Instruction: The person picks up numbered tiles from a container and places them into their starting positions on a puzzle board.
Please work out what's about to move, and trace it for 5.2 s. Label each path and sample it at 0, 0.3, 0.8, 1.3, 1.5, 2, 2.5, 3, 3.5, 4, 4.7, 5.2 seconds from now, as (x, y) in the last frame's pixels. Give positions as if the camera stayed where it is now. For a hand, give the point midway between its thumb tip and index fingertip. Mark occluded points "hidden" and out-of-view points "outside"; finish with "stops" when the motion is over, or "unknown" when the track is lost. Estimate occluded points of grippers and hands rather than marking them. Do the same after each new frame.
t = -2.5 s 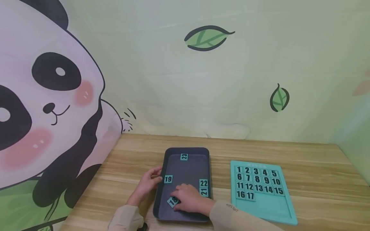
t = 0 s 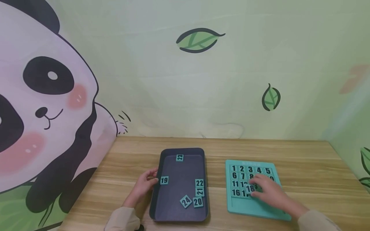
teal number tile 18: (250, 189) (255, 192) (255, 194) hidden hidden hidden hidden (255, 195) stops
teal number tile 19: (164, 180) (164, 180) (164, 180) (164, 180) (164, 180) (164, 180) (164, 180) (164, 180) (164, 180) (165, 181) (172, 190) (171, 191)
right hand: (242, 183) (246, 186) (246, 189) (236, 183) (227, 178) (200, 177) (181, 177) (170, 183) (168, 187) (166, 186) (171, 187) (170, 186)

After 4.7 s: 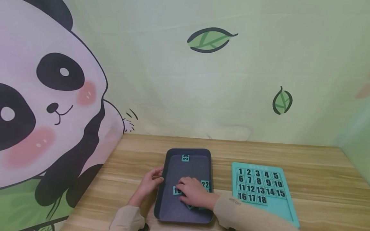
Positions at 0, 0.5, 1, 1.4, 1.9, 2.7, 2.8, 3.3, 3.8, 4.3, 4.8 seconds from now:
teal number tile 19: (177, 191) (176, 191) (183, 194) (197, 190) (218, 186) (251, 187) (255, 188) (268, 193) (273, 199) stops
right hand: (176, 187) (174, 186) (182, 187) (195, 184) (215, 180) (244, 182) (247, 182) (260, 186) (264, 193) (263, 192) (250, 179)

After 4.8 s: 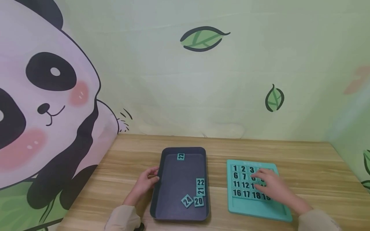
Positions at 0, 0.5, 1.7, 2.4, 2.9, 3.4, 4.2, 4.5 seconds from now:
teal number tile 20: (199, 201) (199, 201) (199, 201) (198, 202) (199, 195) (213, 188) (252, 184) (263, 185)
right hand: (244, 176) (217, 179) (195, 194) (194, 195) (195, 189) (209, 183) (243, 179) (252, 180)

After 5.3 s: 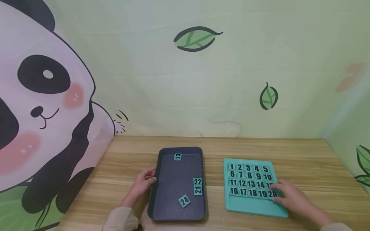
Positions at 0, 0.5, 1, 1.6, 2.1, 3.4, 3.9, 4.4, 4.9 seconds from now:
teal number tile 21: (198, 190) (198, 190) (198, 190) (198, 190) (198, 190) (192, 194) (191, 194) (199, 187) (220, 184)
right hand: (261, 189) (261, 190) (253, 176) (224, 173) (197, 181) (191, 188) (189, 188) (197, 181) (215, 180)

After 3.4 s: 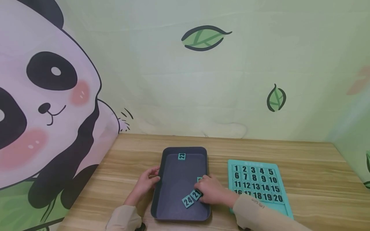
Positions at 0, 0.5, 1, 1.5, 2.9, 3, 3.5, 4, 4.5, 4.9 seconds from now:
teal number tile 21: (196, 194) (195, 194) (203, 188) (224, 185) (239, 202) stops
right hand: (194, 188) (193, 188) (201, 182) (219, 181) (231, 196) (231, 196) (220, 181) (201, 176) (197, 176) (198, 177)

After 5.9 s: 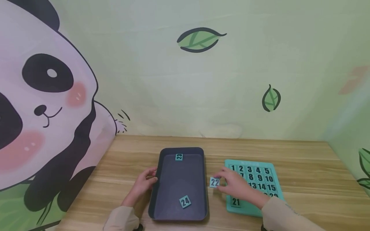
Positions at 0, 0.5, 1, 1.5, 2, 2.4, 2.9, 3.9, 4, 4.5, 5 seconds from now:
teal number tile 22: (214, 182) (234, 187) (246, 197) (246, 202) (246, 203) (246, 203) hidden hidden hidden hidden hidden
right hand: (210, 178) (227, 182) (238, 191) (239, 196) (235, 195) (219, 178) (195, 165) (177, 164) (177, 164) (179, 169) (177, 167)

